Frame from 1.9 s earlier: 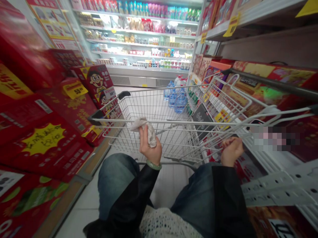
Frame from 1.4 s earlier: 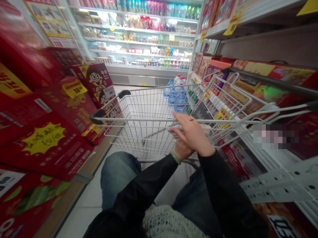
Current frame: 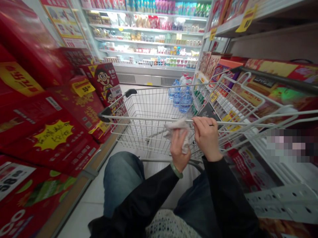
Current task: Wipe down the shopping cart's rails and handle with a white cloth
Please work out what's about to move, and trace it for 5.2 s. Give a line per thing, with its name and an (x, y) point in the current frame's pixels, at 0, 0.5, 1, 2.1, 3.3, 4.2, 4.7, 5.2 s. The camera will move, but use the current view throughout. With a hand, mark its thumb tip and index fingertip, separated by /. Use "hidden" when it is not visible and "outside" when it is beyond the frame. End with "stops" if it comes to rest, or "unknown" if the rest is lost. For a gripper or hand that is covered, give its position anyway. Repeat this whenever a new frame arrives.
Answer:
white cloth: (179, 130) (156, 127) hidden (151, 134) (171, 139) (114, 133) (161, 136) (159, 139)
left hand: (184, 143)/(184, 130) (155, 138)/(154, 136) unknown
right hand: (197, 127)/(190, 119) (200, 128)/(192, 120) (198, 128)/(189, 119) (179, 151)/(172, 141) (178, 152)/(177, 141) (185, 154)/(183, 141) (188, 155)/(184, 142) (191, 156)/(184, 143)

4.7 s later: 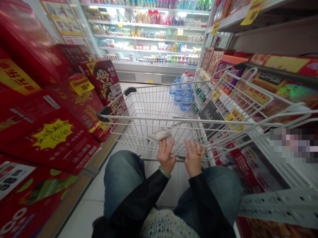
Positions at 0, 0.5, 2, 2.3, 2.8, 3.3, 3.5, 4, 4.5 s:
white cloth: (161, 136) (159, 139) (178, 148) (144, 142) (124, 128) (206, 132) (215, 132) (165, 135) (118, 133)
left hand: (171, 152)/(172, 141) (153, 148)/(160, 148) (179, 160)/(183, 158) (138, 150)/(142, 150) (137, 137)/(134, 132) (203, 151)/(210, 147) (210, 150)/(216, 148) (159, 144)/(159, 148) (130, 140)/(130, 137)
right hand: (189, 154)/(185, 141) (192, 155)/(185, 143) (192, 152)/(186, 142) (190, 152)/(185, 142) (187, 153)/(184, 143) (204, 157)/(201, 147) (220, 148)/(222, 138) (215, 146)/(212, 137) (210, 145)/(208, 137)

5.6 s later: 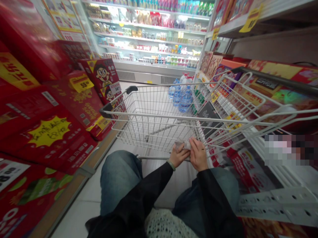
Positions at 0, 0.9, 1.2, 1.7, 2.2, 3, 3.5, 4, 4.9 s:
white cloth: (181, 146) (166, 149) (161, 150) (184, 151) (119, 134) (117, 112) (116, 115) (136, 122) (153, 124)
wire shopping cart: (173, 119) (173, 118) (172, 117) (173, 118) (173, 118) (172, 118) (167, 115) (162, 114) (165, 112)
right hand: (192, 149)/(189, 138) (187, 146)/(184, 140) (189, 147)/(184, 140) (194, 152)/(187, 141) (192, 150)/(185, 139) (189, 151)/(186, 141) (190, 144)/(186, 134) (185, 137)/(187, 125) (165, 138)/(173, 135)

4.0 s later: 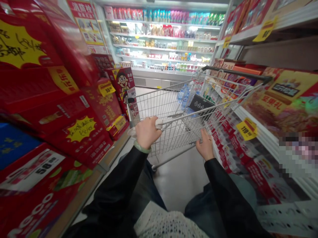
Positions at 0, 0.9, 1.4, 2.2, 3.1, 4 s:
white cloth: (157, 124) (173, 125) (192, 123) (191, 120) (185, 125) (191, 135)
wire shopping cart: (179, 117) (183, 116) (184, 113) (186, 110) (188, 112) (189, 112)
left hand: (156, 128)/(157, 123) (170, 133)/(174, 123) (190, 135)/(196, 125) (189, 132)/(194, 118) (182, 134)/(186, 120) (196, 143)/(197, 137)
right hand: (199, 140)/(201, 129) (183, 139)/(190, 137) unknown

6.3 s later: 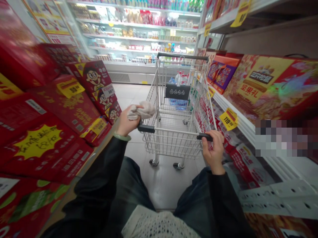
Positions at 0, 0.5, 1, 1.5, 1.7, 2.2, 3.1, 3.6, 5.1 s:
white cloth: (142, 110) (149, 121) (199, 158) (147, 103) (130, 91) (119, 105) (192, 145) (124, 122) (122, 133)
wire shopping cart: (176, 116) (178, 117) (180, 119) (172, 123) (166, 122) (160, 121) (160, 120) (160, 118) (155, 117)
left hand: (134, 114)/(136, 107) (147, 126)/(152, 124) (201, 164)/(204, 150) (145, 106)/(145, 99) (130, 94)/(127, 88) (127, 110)/(116, 102) (185, 150)/(189, 150) (137, 125)/(133, 119) (133, 132)/(131, 128)
right hand: (204, 139)/(205, 134) (214, 138)/(212, 132) (216, 147)/(218, 132) (208, 159)/(220, 171) (214, 153)/(223, 166) (217, 138)/(220, 148) (220, 136)/(221, 142) (218, 137)/(219, 143) (227, 131)/(228, 140)

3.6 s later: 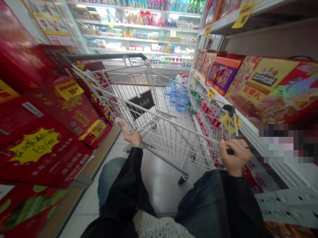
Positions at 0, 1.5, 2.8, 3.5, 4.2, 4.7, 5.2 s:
white cloth: (123, 125) (122, 135) (216, 168) (110, 115) (216, 150) (153, 116) (144, 118)
left hand: (137, 128)/(132, 121) (132, 135)/(130, 130) (211, 172)/(216, 170) (117, 118)/(107, 112) (214, 161)/(220, 153) (148, 121)/(143, 118) (157, 124)/(150, 116)
right hand: (221, 141)/(221, 148) (230, 135)/(230, 144) (234, 140)/(238, 151) (234, 144)/(236, 154) (240, 147)/(228, 147) (241, 148)/(227, 147) (249, 148)/(225, 145)

